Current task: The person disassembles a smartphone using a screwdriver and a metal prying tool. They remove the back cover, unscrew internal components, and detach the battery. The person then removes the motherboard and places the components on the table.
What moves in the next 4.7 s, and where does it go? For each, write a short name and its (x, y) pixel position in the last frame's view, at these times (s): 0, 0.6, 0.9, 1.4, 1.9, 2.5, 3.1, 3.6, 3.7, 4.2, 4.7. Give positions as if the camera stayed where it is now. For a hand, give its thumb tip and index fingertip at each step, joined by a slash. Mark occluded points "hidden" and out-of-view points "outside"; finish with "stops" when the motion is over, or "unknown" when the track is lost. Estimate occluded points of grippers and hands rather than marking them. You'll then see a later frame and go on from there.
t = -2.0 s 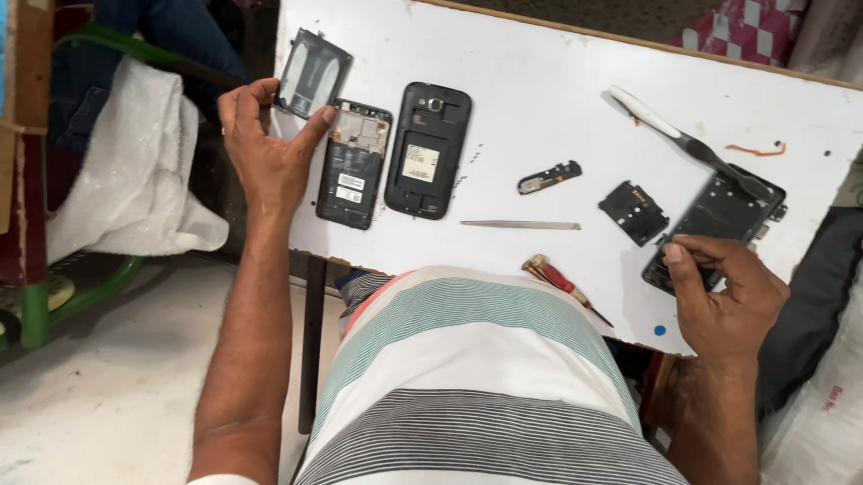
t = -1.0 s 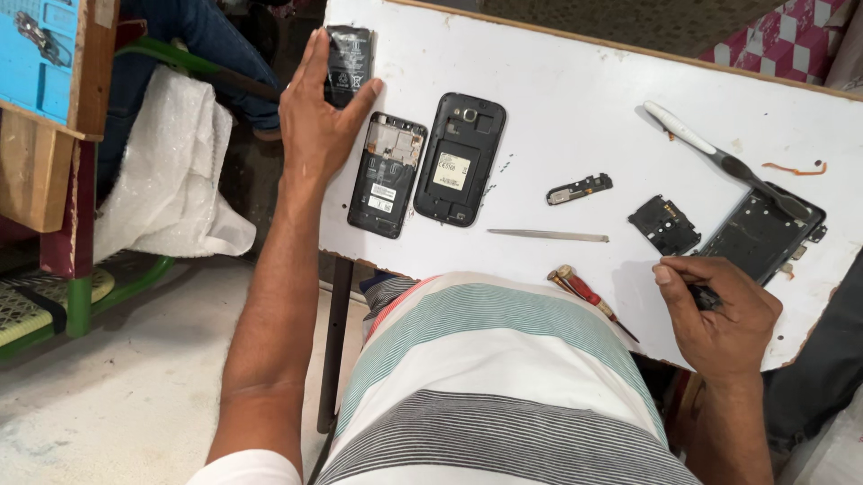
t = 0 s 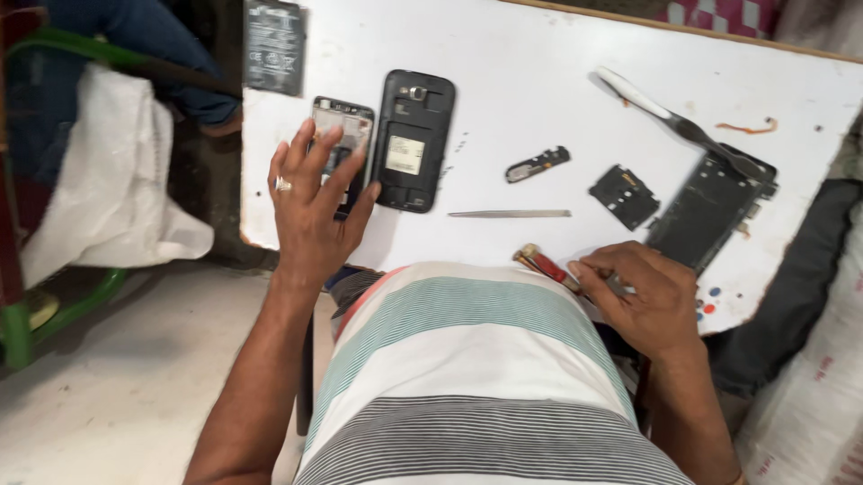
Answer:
black square motherboard cover: (624, 197) (624, 197) (618, 199) (499, 164) outside (60, 51) (413, 133) (340, 83) (139, 48) outside hidden
narrow black loudspeaker module: (537, 164) (537, 164) (537, 164) (537, 164) (537, 164) (537, 164) (495, 172) (340, 125) (165, 70) hidden hidden
left hand: (374, 189)/(362, 154) (384, 205)/(375, 178) (430, 212)/(415, 173) (457, 181)/(469, 155) outside (42, 69)/(41, 64) (391, 157)/(390, 111) (333, 108)/(321, 74) (142, 54)/(97, 34) outside outside
right hand: (580, 263)/(591, 257) (612, 218)/(652, 183) (626, 243)/(646, 202) (579, 223)/(572, 195) (582, 310)/(574, 277) (553, 194)/(559, 162) (530, 182)/(536, 157) (498, 204)/(501, 174) (515, 210)/(516, 185) (549, 211)/(552, 197) (555, 212)/(556, 201)

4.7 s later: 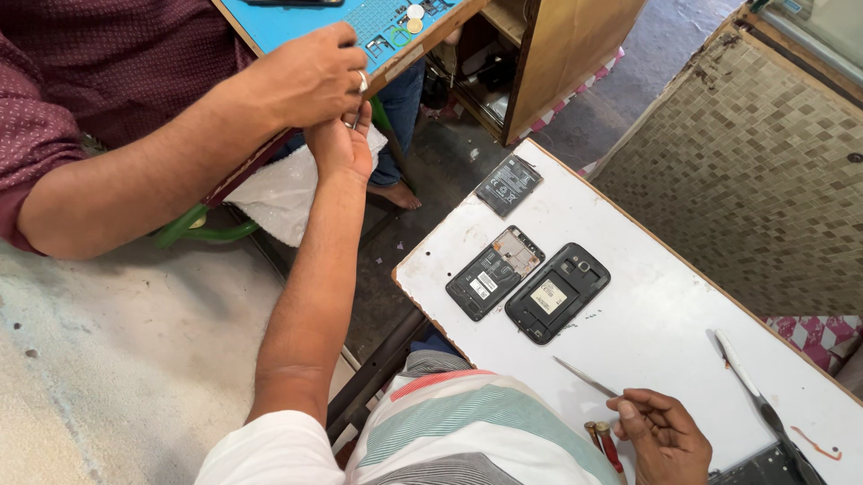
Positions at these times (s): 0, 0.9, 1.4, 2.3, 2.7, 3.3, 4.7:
black rounded phone with empty battery bay: (557, 292) (557, 292) (600, 296) (610, 293) (595, 273) stops
metal tweezers: (591, 380) (591, 380) (591, 380) (625, 392) (622, 403) (620, 390) (620, 390)
left hand: (326, 88)/(330, 79) (536, 298)/(535, 274) (547, 342)/(551, 316) (554, 339)/(557, 316) (547, 327)/(552, 303) (545, 319)/(549, 291) (466, 215)/(457, 194)
right hand: (628, 405)/(630, 397) (653, 414)/(662, 405) (646, 408)/(664, 394) (653, 425)/(662, 423) (639, 437)/(648, 438) (629, 378)/(640, 355) (598, 359)/(663, 320)

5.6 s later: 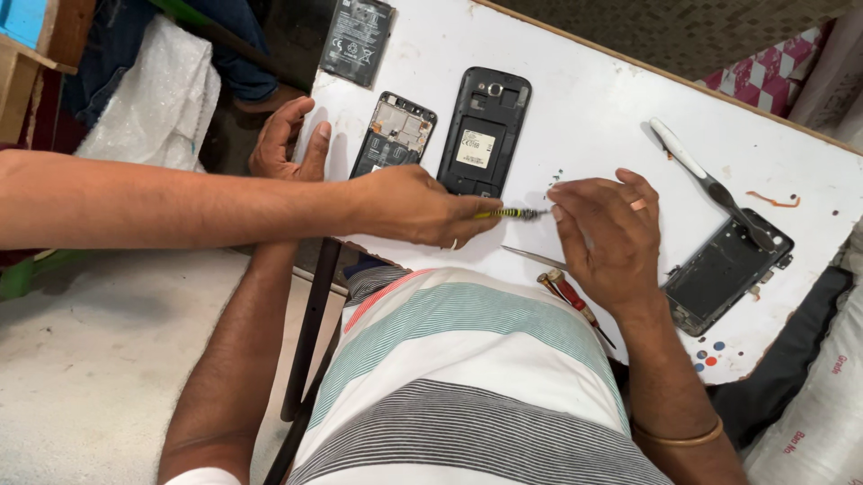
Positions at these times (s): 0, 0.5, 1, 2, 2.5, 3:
black rounded phone with empty battery bay: (483, 136) (483, 136) (483, 136) (493, 150) (555, 163) (574, 167)
right hand: (561, 208)/(558, 197) (602, 212)/(608, 201) (557, 214)/(562, 201) (509, 228)/(510, 205) (550, 234)/(564, 223) (586, 200)/(595, 199)

